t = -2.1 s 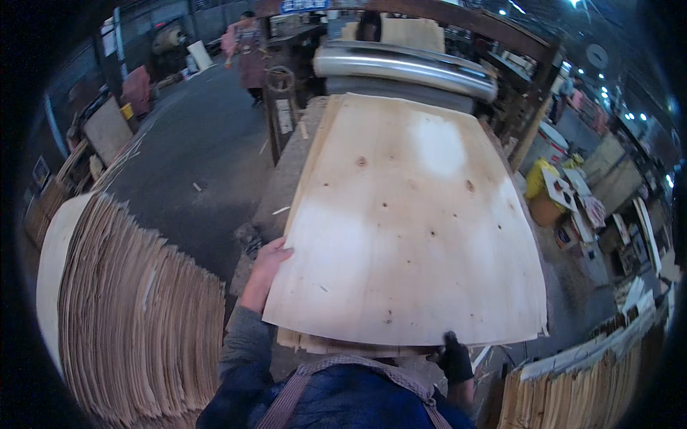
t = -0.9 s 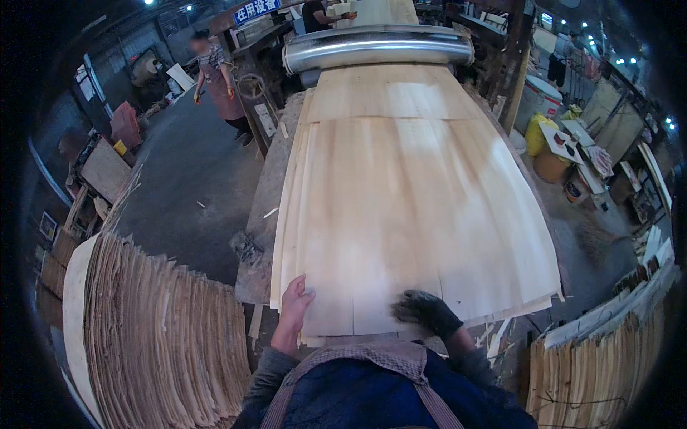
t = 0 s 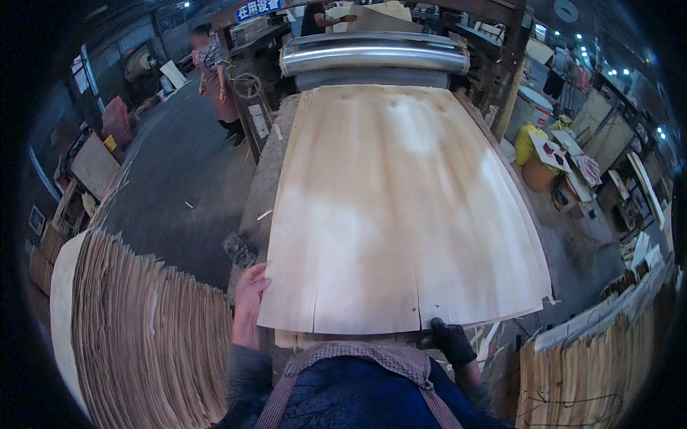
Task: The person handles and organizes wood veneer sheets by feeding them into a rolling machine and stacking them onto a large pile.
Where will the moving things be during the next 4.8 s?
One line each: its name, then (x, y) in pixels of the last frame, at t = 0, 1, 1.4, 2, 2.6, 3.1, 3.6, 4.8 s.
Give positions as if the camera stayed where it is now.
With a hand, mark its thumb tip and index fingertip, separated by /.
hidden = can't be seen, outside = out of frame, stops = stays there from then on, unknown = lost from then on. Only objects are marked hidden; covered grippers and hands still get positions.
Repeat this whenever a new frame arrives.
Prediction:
streaked veneer sheet with splits: (395, 193) (391, 176) (374, 186) (380, 190) (391, 181) (397, 179) (408, 152) (371, 82)
reddish veneer sheet: hidden hidden hidden hidden hidden (347, 305) (388, 289) (382, 195)
left hand: (267, 281)/(265, 265) (289, 283)/(287, 275) (293, 294)/(295, 294) (287, 287)/(287, 279) (279, 272)/(281, 264) (263, 243)/(270, 228) (286, 294)/(273, 277) (286, 291)/(284, 270)
right hand: (431, 329)/(427, 328) (439, 286)/(428, 292) (439, 315)/(425, 325) (454, 317)/(442, 328) (433, 310)/(428, 322) (443, 290)/(427, 296) (425, 241)/(421, 245) (435, 314)/(431, 318)

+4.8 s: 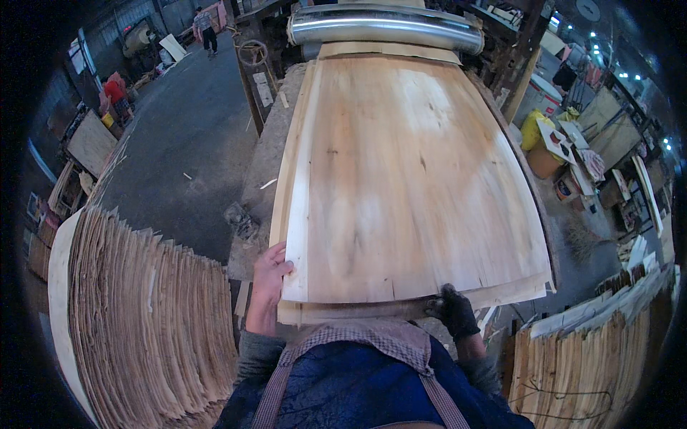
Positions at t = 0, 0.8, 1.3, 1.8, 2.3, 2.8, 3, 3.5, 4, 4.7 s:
reddish veneer sheet: (403, 166) (411, 54) (411, 54) (411, 54) hidden hidden hidden hidden hidden hidden
pale striped veneer sheet with small knots: hidden (423, 202) (411, 179) (417, 152) (421, 108) (387, 73) (387, 73) hidden hidden hidden
pale veneer sheet with red streak: hidden hidden hidden hidden (398, 237) (403, 181) (403, 174) (411, 146) (406, 94) (406, 94)
pale veneer sheet with red streak: hidden hidden hidden hidden hidden hidden hidden (378, 282) (415, 200) (397, 169)
left hand: (291, 265)/(289, 243) (292, 281)/(280, 266) (297, 270)/(294, 245) (277, 266)/(265, 248) (300, 280)/(284, 264) (282, 266)/(279, 248) (274, 261)/(272, 242) (285, 278)/(270, 263) (296, 284)/(283, 269) (276, 269)/(267, 243)
right hand: (441, 293)/(437, 297) (393, 201)/(382, 198) (414, 301)/(405, 299) (423, 270)/(418, 267) (405, 191)/(397, 183) (411, 279)/(403, 282) (429, 281)/(420, 293) (432, 239)/(425, 245) (407, 203)/(394, 200) (450, 282)/(439, 288)

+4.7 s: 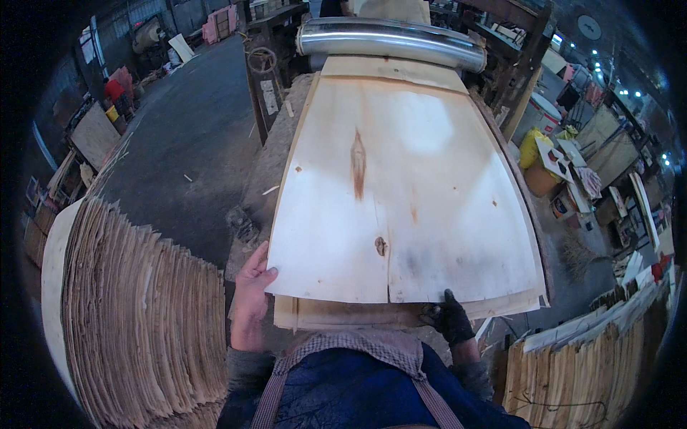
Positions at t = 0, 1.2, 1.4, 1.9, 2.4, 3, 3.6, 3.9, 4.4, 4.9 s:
pale veneer sheet with red streak: (399, 180) (401, 84) (401, 84) hidden hidden hidden hidden hidden hidden hidden
tan veneer sheet with dark smudge: (360, 314) (416, 199) (416, 194) (413, 170) (414, 121) (414, 121) hidden hidden hidden hidden
cream veneer sheet with small holes: hidden hidden hidden (367, 304) (410, 240) (411, 192) (414, 154) (407, 134) (403, 97) (403, 97)
smooth pale veneer sheet: hidden hidden hidden hidden hidden hidden (446, 254) (446, 254) (428, 204) (407, 197)
left hand: (276, 271)/(269, 245) (315, 298)/(306, 272) (316, 292)/(307, 263) (286, 278)/(270, 260) (311, 300)/(295, 277) (306, 286)/(297, 252) (313, 309)/(309, 285) (313, 318)/(312, 310) (286, 306)/(273, 289) (272, 290)/(265, 272)
right hand: (446, 293)/(435, 298) (404, 294)/(390, 292) (427, 311)/(412, 319) (434, 275)/(427, 278) (401, 229)/(399, 222) (439, 306)/(426, 313) (435, 234)/(427, 239) (424, 186)/(417, 186) (399, 290)/(388, 288) (423, 322)/(416, 328)

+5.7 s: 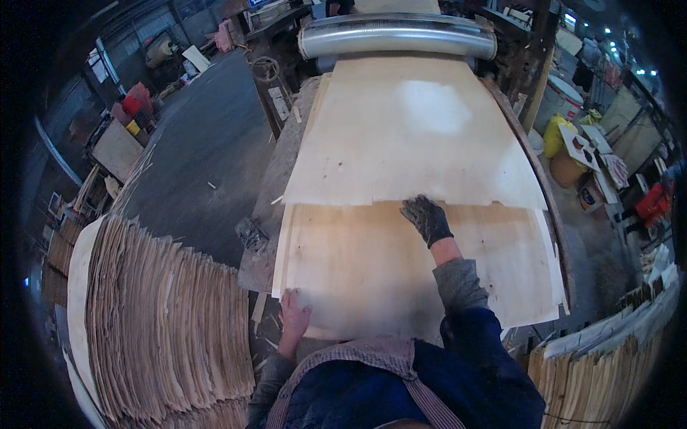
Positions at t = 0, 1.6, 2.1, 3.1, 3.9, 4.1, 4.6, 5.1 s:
plain cream veneer sheet: (397, 263) (410, 133) (386, 96) hidden hidden hidden hidden hidden
veneer sheet with row of knots: hidden (401, 273) (407, 213) (408, 142) (348, 88) (348, 88) hidden hidden
speckled veneer sheet: hidden hidden hidden (400, 282) (407, 209) (397, 205) (405, 161) (408, 114)
veneer sheet with brown knots: hidden hidden hidden hidden hidden hidden (374, 295) (402, 232)
left hand: (310, 310)/(293, 294) (306, 310)/(295, 293) (297, 310)/(293, 287) (309, 314)/(292, 297) (292, 303)/(288, 279) (270, 293)/(266, 267) (282, 286)/(272, 271) (292, 295)/(282, 281)
right hand: (425, 198)/(413, 196) (420, 213)/(409, 209) (400, 308)/(387, 307) (418, 223)/(413, 225) (415, 314)/(398, 319) (442, 325)/(425, 339) (428, 273)/(420, 268) (412, 214)/(404, 209)

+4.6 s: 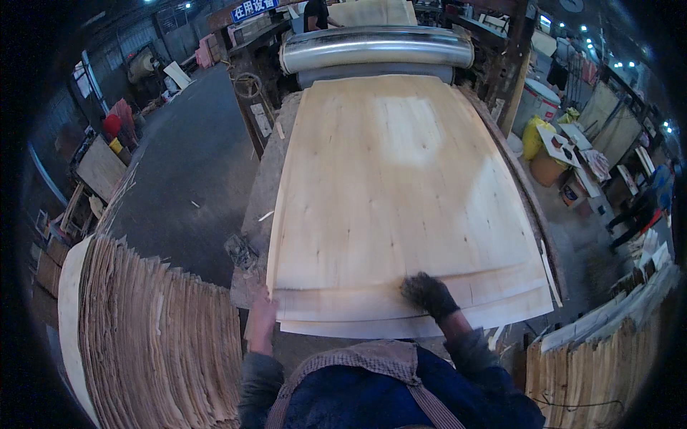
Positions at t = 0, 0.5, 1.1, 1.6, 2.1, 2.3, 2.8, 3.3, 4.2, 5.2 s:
speckled veneer sheet: (395, 174) (396, 127) (396, 127) hidden hidden hidden hidden hidden hidden hidden
veneer sheet with brown knots: (370, 305) (395, 242) (395, 193) (402, 190) (405, 188) (399, 187) stops
long wooden pole: (518, 175) (518, 175) (518, 175) (518, 175) (519, 165) (513, 163) (525, 162) (502, 183) (457, 52) (461, 27)
left hand: (278, 299)/(268, 285) (289, 308)/(277, 295) (270, 280)/(271, 264) (269, 297)/(270, 286) (278, 287)/(273, 275) (320, 271)/(315, 259) (450, 241)/(450, 235) (518, 277)/(523, 271) (337, 240)/(327, 226) (336, 242)/(329, 228)
right hand: (422, 280)/(413, 276) (404, 224)/(396, 220) (410, 314)/(398, 318) (422, 315)/(416, 313) (550, 299)/(565, 286) (551, 303)/(564, 290) (547, 298)/(566, 274) (482, 351)/(512, 330) (482, 172)/(502, 147) (484, 97)/(493, 73)

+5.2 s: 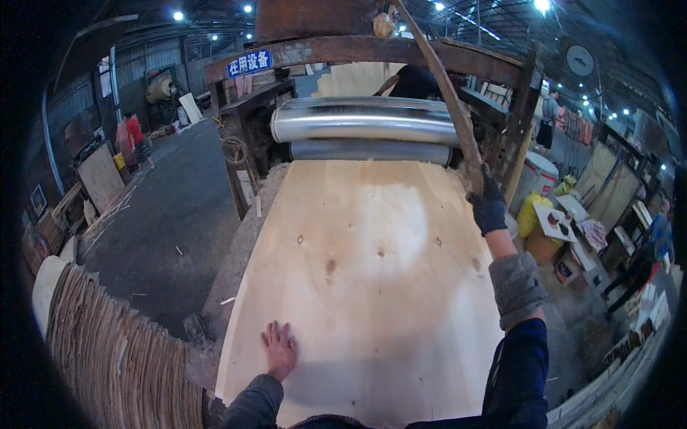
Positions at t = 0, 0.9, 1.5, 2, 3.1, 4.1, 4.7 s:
long wooden pole: (453, 105) (457, 98) (418, 97) (435, 102) (484, 103) hidden hidden
right hand: (472, 195)/(485, 165) (489, 191)/(493, 168) (428, 181)/(420, 175) (465, 185)/(458, 178) (505, 254)/(504, 256) (169, 376)/(168, 370) unknown

